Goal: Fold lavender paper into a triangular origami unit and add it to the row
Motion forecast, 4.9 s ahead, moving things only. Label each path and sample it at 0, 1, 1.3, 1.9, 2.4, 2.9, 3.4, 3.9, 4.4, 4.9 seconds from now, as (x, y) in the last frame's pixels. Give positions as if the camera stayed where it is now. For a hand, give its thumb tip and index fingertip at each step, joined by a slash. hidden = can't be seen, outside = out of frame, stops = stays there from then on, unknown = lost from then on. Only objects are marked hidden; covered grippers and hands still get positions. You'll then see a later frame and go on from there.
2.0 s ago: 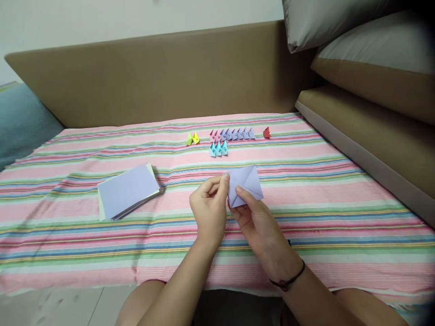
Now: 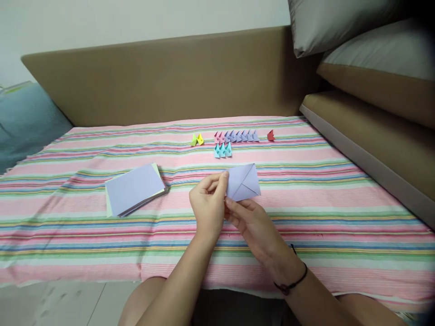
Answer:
folded lavender paper: (242, 183) (254, 188) (250, 194) (248, 198) (247, 203) (248, 206) (250, 209) (250, 210) (249, 214) (251, 221)
left hand: (228, 173)/(229, 178) (249, 185)/(245, 175) (251, 185)/(251, 184) (247, 185)/(249, 186) (247, 186)/(248, 188) (245, 189)/(247, 192) (254, 192)/(251, 187) (251, 190)/(247, 191) (246, 191)/(245, 192) (241, 196)/(244, 203)
right hand: (228, 197)/(224, 203) (260, 180)/(259, 181) (254, 185)/(249, 189) (250, 188)/(246, 192) (247, 190)/(243, 191) (248, 192)/(243, 195) (246, 193)/(241, 192) (243, 195)/(240, 198) (242, 198)/(240, 204) (241, 206)/(242, 214)

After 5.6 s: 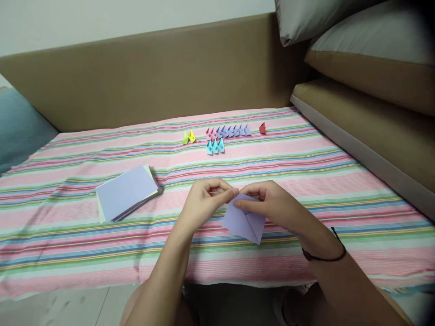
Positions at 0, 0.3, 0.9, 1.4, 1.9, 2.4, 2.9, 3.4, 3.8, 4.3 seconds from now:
folded lavender paper: (245, 218) (245, 216) (244, 208) (246, 207) (262, 177) (229, 179) (233, 189) (236, 186) (236, 186) (242, 188)
left hand: (239, 192)/(235, 198) (233, 181)/(238, 196) (240, 185)/(239, 191) (240, 184)/(230, 192) (232, 172)/(247, 190) (224, 177)/(227, 169) (229, 181)/(230, 167) (238, 190)/(241, 174) (238, 184)/(239, 173) (242, 182)/(243, 171)
right hand: (235, 203)/(235, 208) (236, 200)/(237, 206) (236, 193)/(236, 199) (237, 194)/(236, 199) (259, 174)/(248, 171) (239, 198)/(226, 181) (246, 195)/(238, 191) (254, 187)/(248, 189) (252, 192)/(247, 181) (249, 178)/(250, 180)

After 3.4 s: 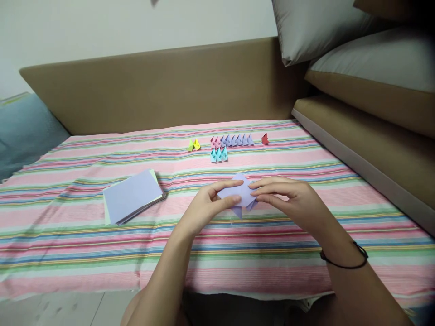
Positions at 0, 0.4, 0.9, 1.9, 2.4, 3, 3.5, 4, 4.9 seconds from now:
folded lavender paper: (240, 194) (240, 194) (246, 196) (251, 203) (252, 203) (252, 205) (253, 209) (248, 201) (252, 197)
left hand: (242, 198)/(245, 183) (242, 192)/(243, 182) (246, 190)/(247, 180) (249, 194)/(254, 195) (249, 194)/(254, 193) (247, 194)/(253, 197) (251, 196)/(254, 202) (253, 194)/(247, 195) (224, 177)/(233, 184)
right hand: (257, 196)/(251, 197) (256, 200)/(251, 190) (253, 187)/(253, 188) (252, 189)/(252, 188) unknown

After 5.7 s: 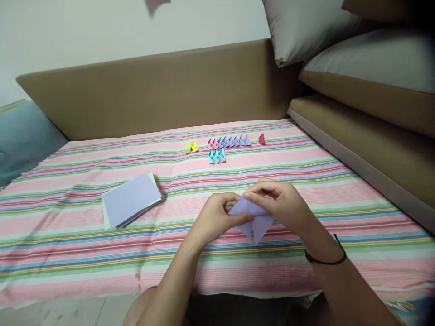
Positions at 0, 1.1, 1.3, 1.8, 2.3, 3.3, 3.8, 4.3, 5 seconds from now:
folded lavender paper: (253, 216) (242, 198) (239, 197) (238, 197) (241, 198) (236, 201) (237, 199) (235, 194) (235, 192)
left hand: (255, 219)/(251, 210) (243, 195)/(240, 195) (242, 194)/(238, 194) (240, 194)/(236, 193) (242, 200)/(240, 195) (240, 200)/(237, 194) (234, 190)/(221, 168) (237, 193)/(239, 183) (246, 193)/(232, 172)
right hand: (247, 194)/(246, 200) (243, 191)/(245, 176) (250, 185)/(246, 173) (248, 185)/(243, 176) (244, 192)/(245, 180) (248, 193)/(242, 179) (251, 200)/(243, 193) (251, 191)/(253, 191) (248, 187)/(255, 189)

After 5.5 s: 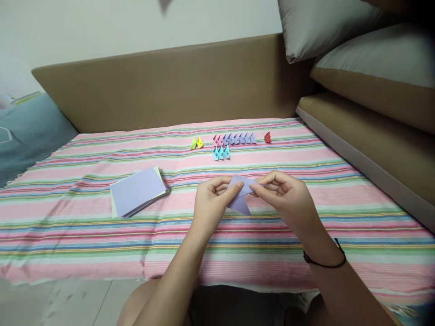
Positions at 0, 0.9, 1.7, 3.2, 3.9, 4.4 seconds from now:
folded lavender paper: (241, 193) (239, 193) (241, 190) (247, 186) (245, 189) (244, 188)
left hand: (246, 182)/(243, 184) (235, 178)/(230, 191) (240, 181)/(237, 173) (242, 186)/(241, 177) stops
right hand: (252, 186)/(259, 188) (242, 183)/(249, 199) (242, 184)/(249, 197) (249, 179)/(251, 185) (249, 181)/(252, 174) (250, 181)/(246, 173)

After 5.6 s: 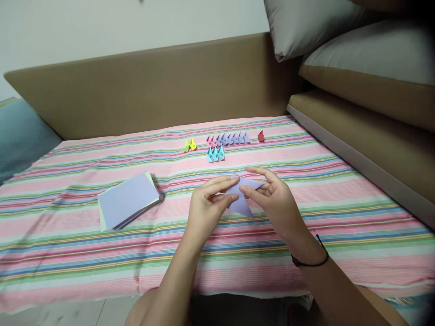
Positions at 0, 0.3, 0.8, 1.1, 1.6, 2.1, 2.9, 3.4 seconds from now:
folded lavender paper: (243, 195) (243, 195) (243, 209) (244, 209) (238, 199) (238, 202) (238, 201) (246, 185)
left hand: (240, 196)/(239, 180) (243, 196)/(239, 181) (236, 199)/(226, 182) (222, 184)/(215, 174) (234, 185)/(233, 197) (235, 186)/(233, 195) (235, 187)/(234, 198) (229, 179)/(227, 183)
right hand: (242, 187)/(246, 170) (241, 188)/(246, 170) (237, 201)/(238, 180) (240, 200)/(241, 180) (236, 193)/(240, 194) (238, 188)/(244, 199) (250, 177)/(243, 191) (244, 189)/(242, 188)

